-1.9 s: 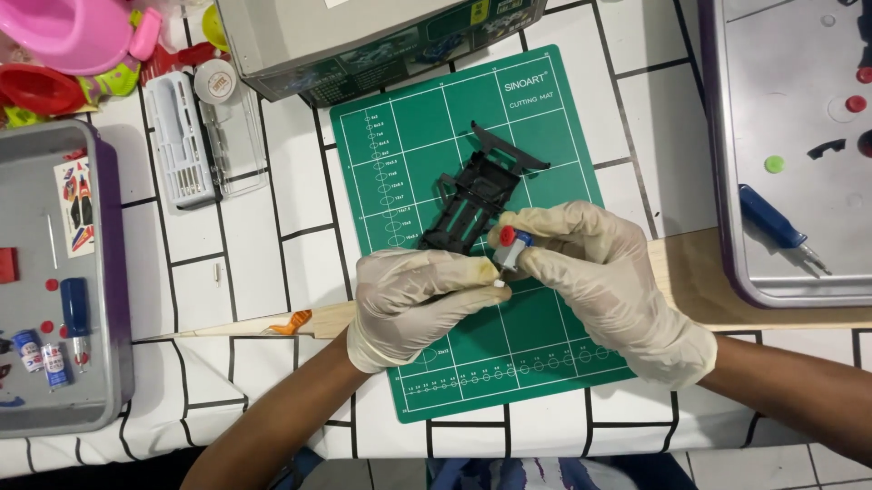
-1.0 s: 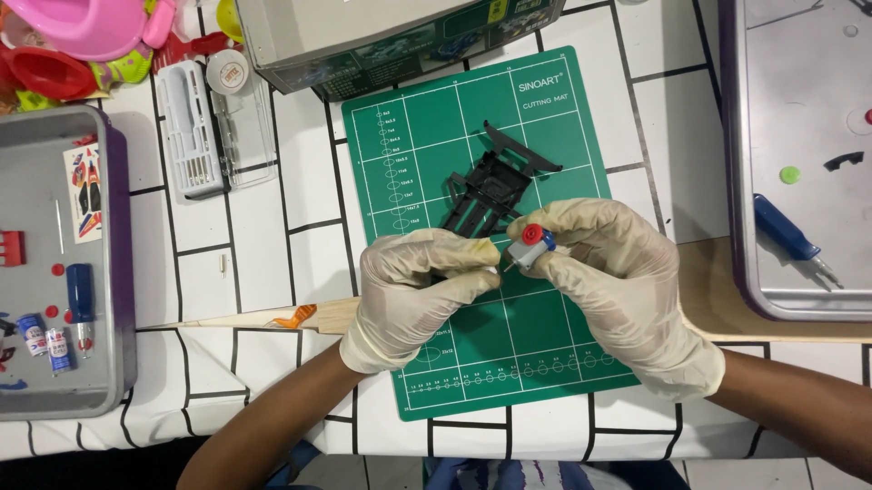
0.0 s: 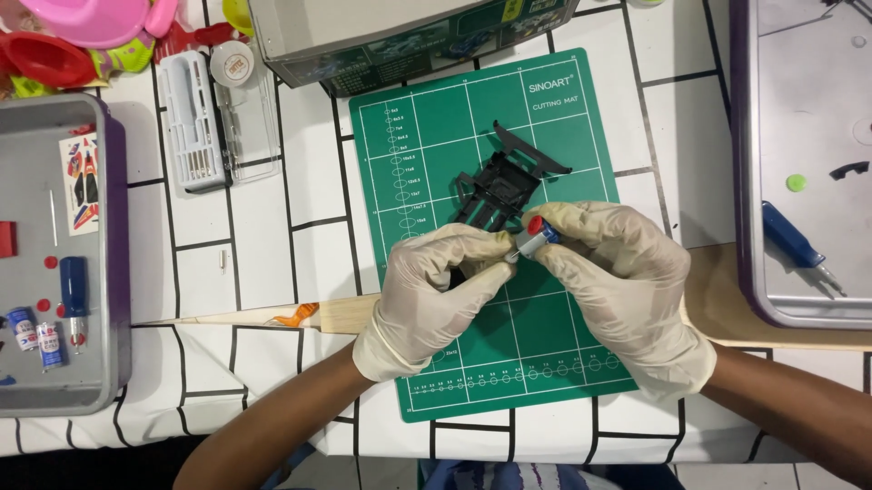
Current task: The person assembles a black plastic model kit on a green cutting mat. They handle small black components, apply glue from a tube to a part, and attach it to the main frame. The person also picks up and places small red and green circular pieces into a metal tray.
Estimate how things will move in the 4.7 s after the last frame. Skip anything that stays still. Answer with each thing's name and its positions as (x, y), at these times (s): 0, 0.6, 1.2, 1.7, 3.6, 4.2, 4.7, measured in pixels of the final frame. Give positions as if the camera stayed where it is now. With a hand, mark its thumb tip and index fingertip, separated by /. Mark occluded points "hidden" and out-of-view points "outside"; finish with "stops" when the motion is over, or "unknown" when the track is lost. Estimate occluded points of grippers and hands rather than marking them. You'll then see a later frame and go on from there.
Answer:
small silver motor with blue end cap: (535, 238) (559, 207) (572, 195) (541, 252) (533, 287) stops
tiny white pinion gear: (511, 257) (496, 245) (513, 260) (526, 293) (512, 319) (516, 319) (521, 315)
small red round roller: (535, 225) (484, 221) (433, 217) stops
left hand: (510, 268)/(514, 248) (497, 252)/(504, 226) (512, 274)/(515, 257) (528, 307)/(523, 282) (483, 322)/(509, 308) (483, 327)/(512, 310) (506, 333)/(519, 315)
right hand: (543, 261)/(561, 220) (572, 211)/(559, 183) (589, 202)/(574, 176) (558, 255)/(547, 228) (549, 295)/(545, 265) (544, 297)/(534, 264) (554, 302)/(544, 272)

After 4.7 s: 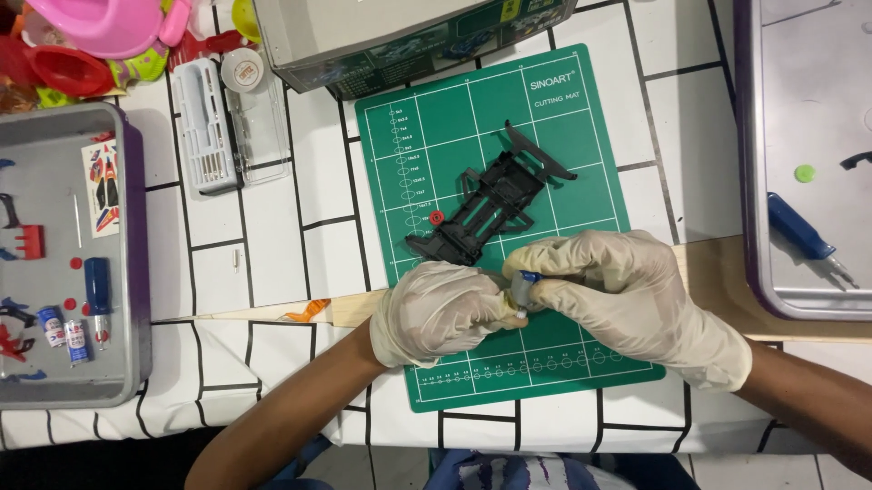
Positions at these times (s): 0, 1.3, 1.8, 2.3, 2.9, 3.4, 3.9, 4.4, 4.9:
small silver motor with blue end cap: (522, 289) (527, 266) (525, 268) (592, 235) (757, 244) outside stops
tiny white pinion gear: (520, 314) (519, 280) (526, 284) hidden hidden hidden hidden hidden outside
left hand: (505, 332)/(519, 315) (519, 292)/(510, 251) (523, 287)/(512, 247) (532, 331)/(519, 266) (426, 474)/(407, 439) outside outside outside (425, 239)/(424, 232)
right hand: (544, 302)/(535, 272) (519, 268)/(525, 237) (524, 264)/(523, 241) (589, 241)/(597, 204) outside unknown

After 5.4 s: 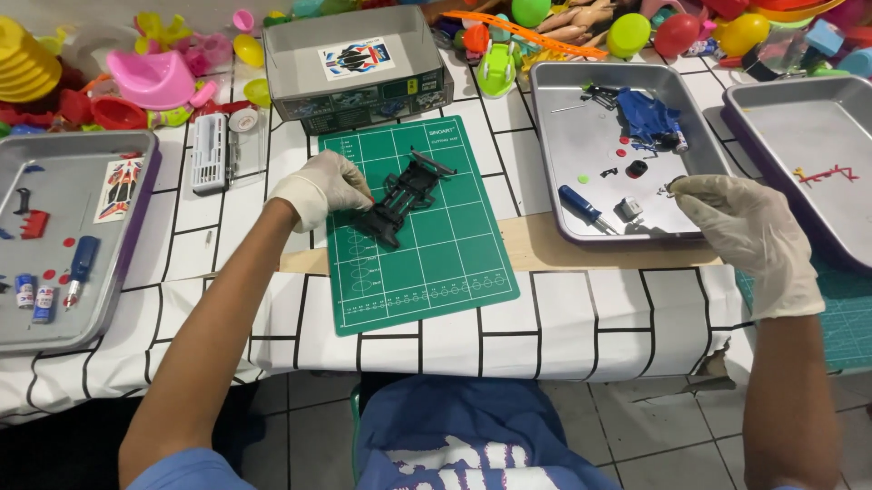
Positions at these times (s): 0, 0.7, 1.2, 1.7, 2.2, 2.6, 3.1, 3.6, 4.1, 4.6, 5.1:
small red round roller: (371, 200) (623, 155) stops
black plastic model car chassis: (402, 197) (402, 197) (402, 196) (377, 192) stops
small bent metal contact strip: hidden hidden hidden hidden (636, 140) (506, 138) (440, 214) (413, 214) (415, 194) (406, 212) (405, 206)
left hand: (370, 206)/(369, 203) (618, 181)/(612, 179) (386, 208)/(368, 187) (411, 286)/(394, 254) (429, 285)/(410, 247) (464, 163)/(467, 152) (401, 184)/(413, 187) (383, 171)/(394, 168) (386, 174)/(388, 173) (378, 195)/(381, 199) (382, 204)/(383, 156)
right hand: (681, 200)/(678, 189) (693, 196)/(685, 189) (643, 163)/(638, 158) (653, 167)/(644, 148) (638, 124)/(631, 110) (501, 112)/(505, 103) (419, 241)/(409, 200) (394, 188)/(393, 176) (403, 183)/(401, 178) (392, 199)/(386, 184) (392, 188)/(369, 163)

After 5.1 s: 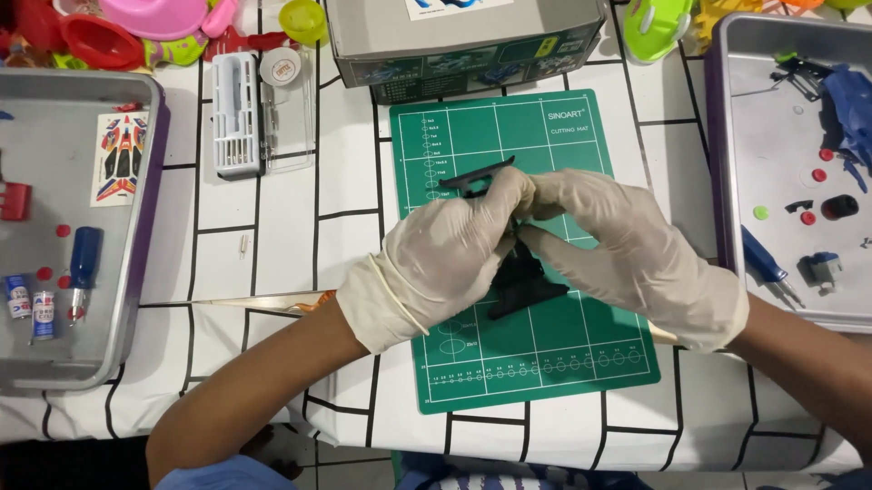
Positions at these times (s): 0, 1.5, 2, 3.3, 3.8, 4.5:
black plastic model car chassis: (510, 246) (491, 234) (497, 235) (524, 239) (505, 240) (480, 245)
small bent metal contact strip: (516, 225) (483, 195) (486, 196) (479, 207) (479, 207) hidden
small bent metal contact strip: hidden hidden hidden hidden (871, 249) (477, 231)
left hand: (502, 239)/(522, 177) (508, 277)/(462, 164) (509, 278)/(465, 166) (498, 256)/(483, 149) (495, 260)/(464, 161) (490, 246)/(474, 234)
right hand: (533, 234)/(509, 197) (503, 203)/(461, 171) (507, 204)/(482, 177) outside (869, 260)/(861, 242) (476, 224)/(490, 207)

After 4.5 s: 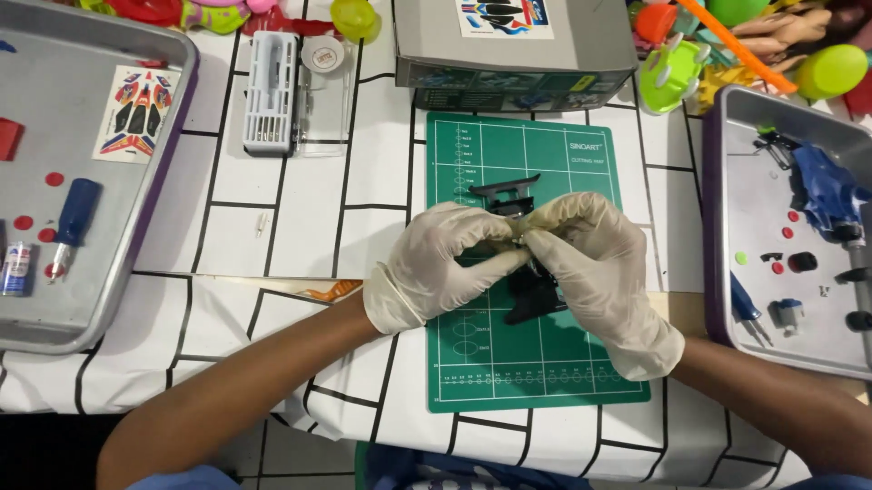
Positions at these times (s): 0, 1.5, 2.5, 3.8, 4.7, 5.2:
black plastic model car chassis: (522, 253) (519, 251) (517, 250) (519, 257) (524, 251) (542, 266)
small bent metal contact strip: (519, 240) (533, 219) (520, 223) (521, 232) stops
left hand: (531, 256)/(517, 242) (504, 241)/(499, 202) (526, 281)/(488, 180) (529, 289)/(492, 181) (528, 288)/(503, 176) (524, 291)/(531, 184)
right hand: (520, 233)/(534, 219) (540, 221)/(535, 202) (524, 219)/(524, 223) (519, 238)/(516, 228) (674, 224)/(682, 142) (853, 300)/(829, 277)

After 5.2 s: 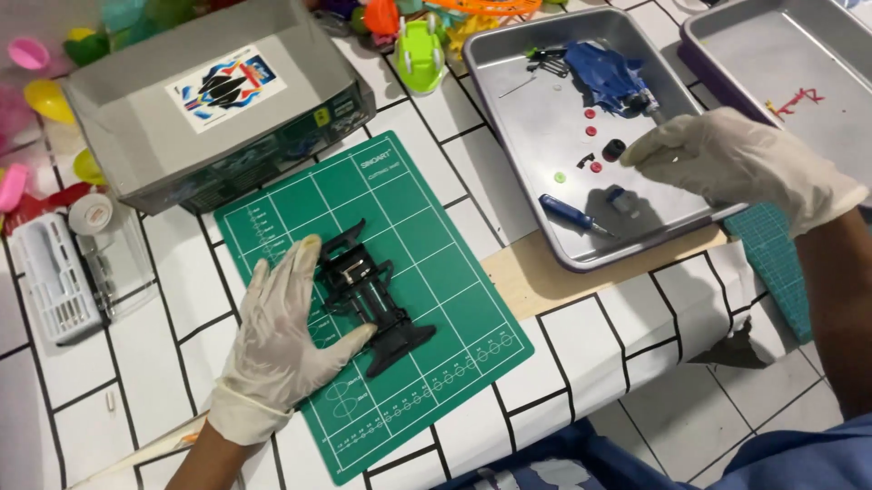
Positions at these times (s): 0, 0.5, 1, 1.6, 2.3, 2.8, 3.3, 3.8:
small silver motor with blue end cap: (621, 201) (595, 182) (367, 263) (354, 267) (348, 272) (359, 270) (353, 275) (375, 272)
tiny white pinion gear: hidden hidden (351, 288) (325, 285) (318, 288) (330, 285) (323, 288) (351, 281)
black plastic model car chassis: (372, 298) (377, 300) (365, 302) (355, 305) (364, 304) stops
right hand: (643, 175)/(623, 162) (594, 194)/(582, 169) (359, 262)/(344, 252) (353, 279)/(335, 257) (344, 289)/(322, 277) (364, 289)/(339, 276) (357, 285)/(332, 280) (401, 255)/(378, 253)

